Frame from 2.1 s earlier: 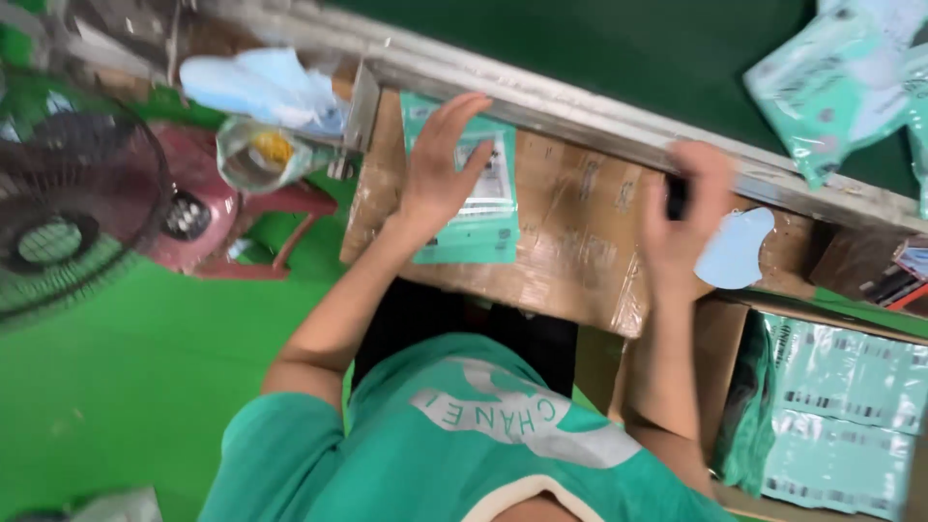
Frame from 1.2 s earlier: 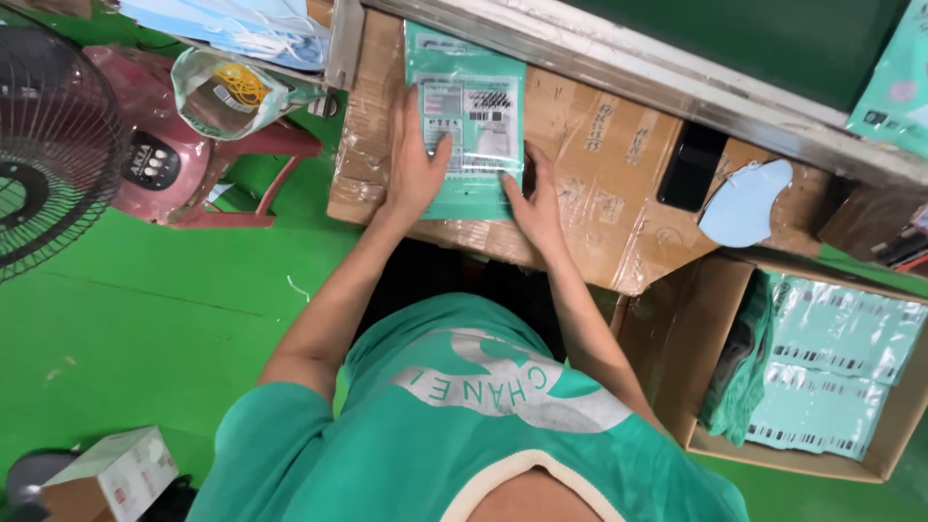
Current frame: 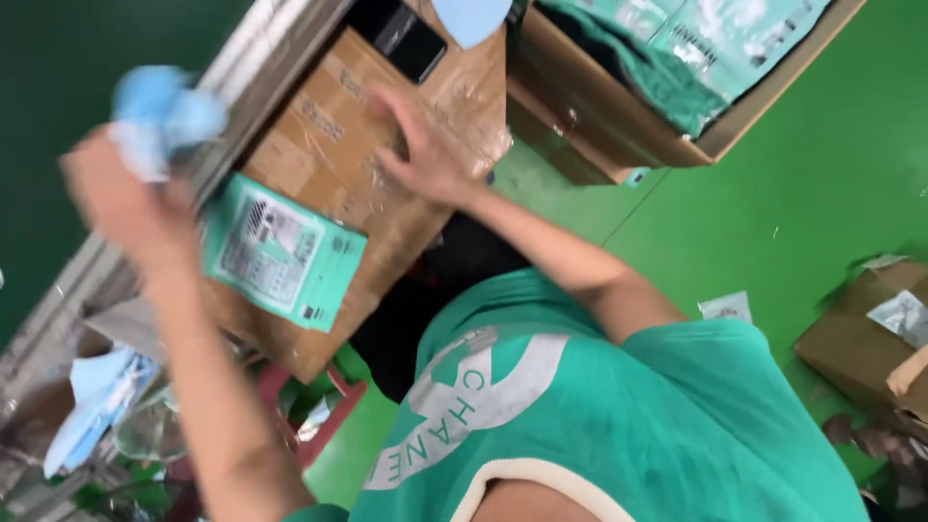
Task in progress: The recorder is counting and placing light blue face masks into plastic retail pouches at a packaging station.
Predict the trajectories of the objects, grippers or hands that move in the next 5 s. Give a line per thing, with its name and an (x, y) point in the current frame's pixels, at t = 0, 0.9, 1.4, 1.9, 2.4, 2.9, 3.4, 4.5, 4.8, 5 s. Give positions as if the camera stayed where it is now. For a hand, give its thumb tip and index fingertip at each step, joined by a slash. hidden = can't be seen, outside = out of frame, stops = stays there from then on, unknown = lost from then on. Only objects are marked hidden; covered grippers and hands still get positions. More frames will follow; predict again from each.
stack of empty teal pouches: (281, 251) (281, 251) (281, 251) (225, 268) (204, 352) stops
bundle of light blue masks: (164, 119) (372, 153) (372, 143) (328, 193) (321, 255) (309, 266) (305, 258) hidden hidden hidden
teal plastic mask pouch: hidden hidden hidden (223, 290) (207, 324) (157, 269) (207, 278) (275, 335) (285, 390) (293, 381)
left hand: (159, 169)/(136, 144) (392, 172)/(313, 146) (380, 174)/(314, 161) (279, 300)/(272, 293) (252, 312)/(248, 316) (230, 363)/(192, 368) (282, 302)/(276, 288) (334, 402)/(319, 390) (285, 448)/(265, 456) (256, 460)/(242, 458)
right hand: (374, 159)/(369, 100) (384, 175)/(363, 103) (398, 133)/(382, 95) (339, 173)/(319, 154) (310, 230)/(310, 223) (293, 231)/(285, 220) (331, 255)/(322, 244) (351, 253)/(332, 231) (329, 301)/(298, 293) (311, 269)/(292, 259)

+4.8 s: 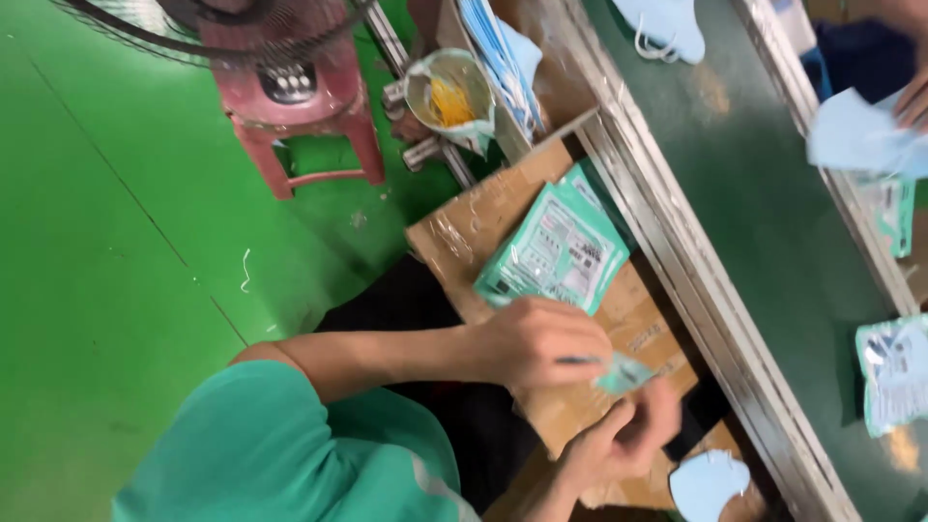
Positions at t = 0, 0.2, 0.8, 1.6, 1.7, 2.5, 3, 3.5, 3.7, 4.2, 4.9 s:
teal plastic mask pouch: (609, 371) (597, 367) (570, 371) (869, 397) stops
bundle of light blue masks: hidden hidden hidden hidden hidden (663, 381) (624, 364) (613, 320) (603, 313) (598, 310) (605, 315)
left hand: (597, 383)/(598, 365) (586, 345)/(583, 325) (570, 343)/(568, 332) unknown
right hand: (625, 400)/(654, 393) (645, 390)/(656, 378) (618, 369)/(619, 366) (750, 319)/(777, 309) (656, 308)/(672, 295) (629, 378)/(696, 390) (624, 394)/(652, 381) (654, 356)/(669, 341) (664, 353)/(657, 336) (652, 340)/(659, 318) (637, 352)/(646, 332)

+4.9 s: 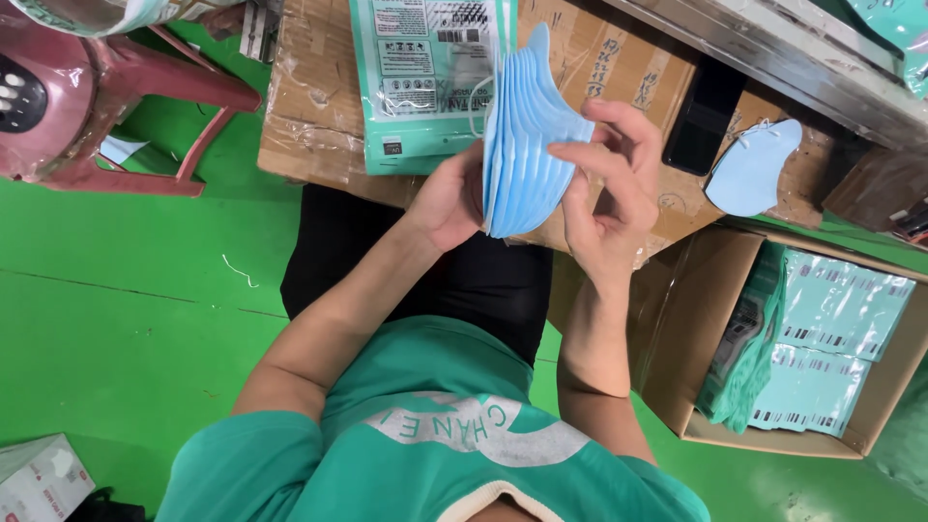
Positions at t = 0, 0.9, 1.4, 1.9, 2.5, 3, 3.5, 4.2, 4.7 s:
bundle of light blue masks: (528, 142) (529, 139) (593, 168) (597, 185) (552, 137) (500, 154) (553, 173) hidden hidden
teal plastic mask pouch: hidden hidden hidden hidden (426, 57) (462, 32) (581, 37) (615, 82) (677, 152)
left hand: (486, 139)/(521, 140) (485, 134)/(511, 124) (562, 192)/(568, 113) (572, 203)/(577, 125) (418, 127)/(431, 105) (466, 86)/(464, 80) (514, 109)/(498, 45) (524, 177)/(521, 154) (673, 161)/(706, 137)
right hand: (577, 168)/(564, 144) (561, 165)/(584, 144) (582, 185)/(682, 146) (574, 206)/(640, 164) (586, 142)/(586, 116) (522, 135)/(531, 126) (590, 154)/(612, 146) (623, 157)/(621, 136) (628, 177)/(656, 162)

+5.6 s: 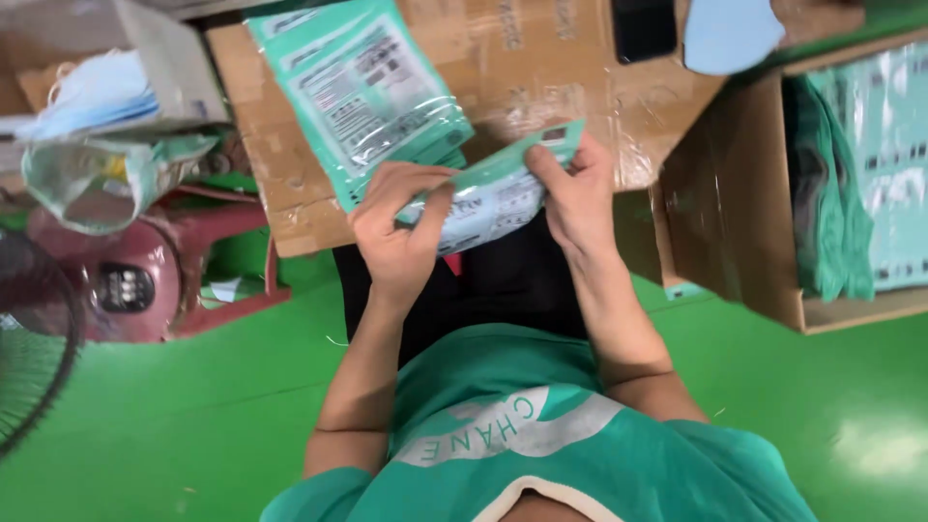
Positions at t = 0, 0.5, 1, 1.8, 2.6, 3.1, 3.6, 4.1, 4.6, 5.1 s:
teal plastic mask pouch: (490, 196) outside outside hidden hidden hidden hidden hidden hidden hidden
bundle of light blue masks: hidden hidden hidden (555, 164) (560, 164) (575, 131) (438, 205) (471, 199) (454, 152) hidden
teal plastic mask pouch: hidden hidden hidden hidden hidden (329, 189) (295, 192) (361, 161) (367, 156) (379, 278)
left hand: (439, 183)/(438, 177) (384, 62)/outside unknown
right hand: (527, 153)/(532, 142) (558, 37)/(578, 27) (536, 85)/(559, 13) (538, 191)/(611, 103) (563, 183)/(599, 118) (602, 141)/(622, 106) (458, 186)/(457, 167) (486, 167)/(492, 163) (477, 200)/(467, 190) (492, 220)/(506, 193)

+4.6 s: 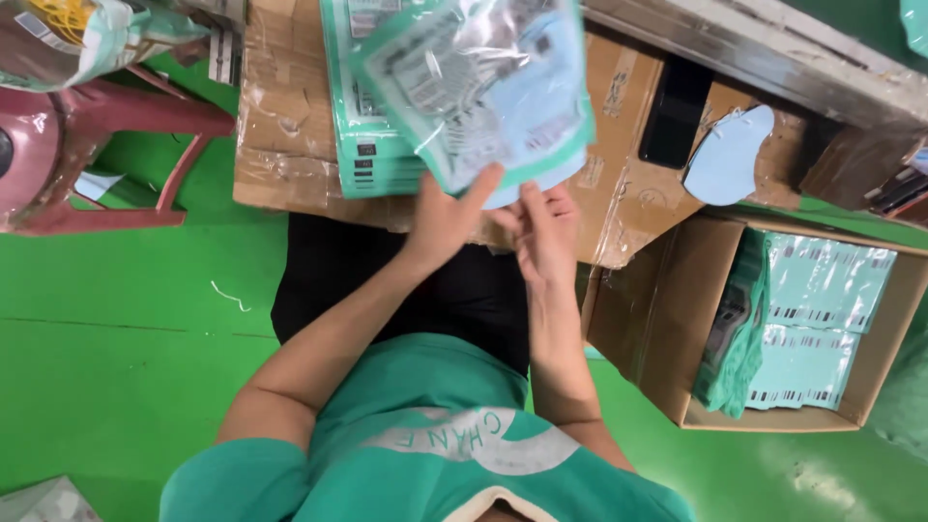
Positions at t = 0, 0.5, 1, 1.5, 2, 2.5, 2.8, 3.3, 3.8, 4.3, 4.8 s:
teal plastic mask pouch: (478, 87) (528, 213) (457, 252) (446, 266) outside outside hidden hidden hidden hidden hidden
bundle of light blue masks: hidden hidden hidden hidden hidden (617, 154) (590, 176) (580, 187) (578, 165) (482, 155) (493, 180)
teal plastic mask pouch: hidden hidden hidden hidden hidden hidden hidden hidden (419, 88) (415, 66) (438, 81)
left hand: (492, 172)/(485, 158) (520, 228)/(530, 187) (437, 202)/(424, 198) (461, 246)/(449, 227) unknown
right hand: (520, 188)/(510, 174) (547, 211)/(573, 192) (605, 178)/(595, 177) (545, 210)/(548, 207) (703, 69)/(799, 8) (620, 162)/(658, 117) (573, 204)/(635, 144) (561, 202)/(614, 157) (603, 163)/(601, 135) (511, 142)/(506, 121) (514, 162)/(520, 151)

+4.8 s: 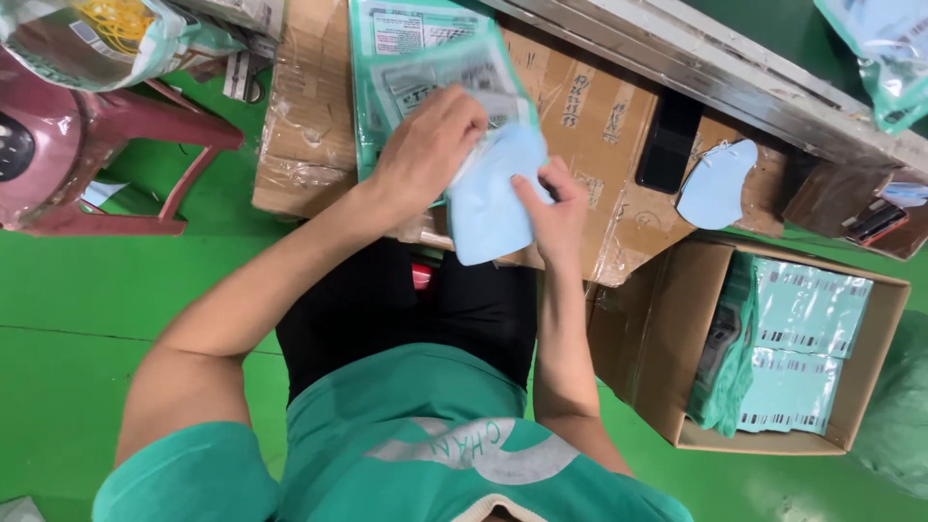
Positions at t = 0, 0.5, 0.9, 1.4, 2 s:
bundle of light blue masks: (496, 196) (519, 206) (530, 169) hidden hidden
teal plastic mask pouch: (452, 99) (518, 96) (478, 99) (557, 208) (540, 239)
left hand: (473, 137)/(477, 123) (496, 178)/(472, 129) (490, 177)/(486, 158) (556, 228)/(574, 203) (500, 197)/(498, 186)
right hand: (516, 180)/(523, 170) (549, 174)/(573, 150) (526, 209)/(517, 196) (556, 229)/(580, 215) (610, 209)/(608, 209)

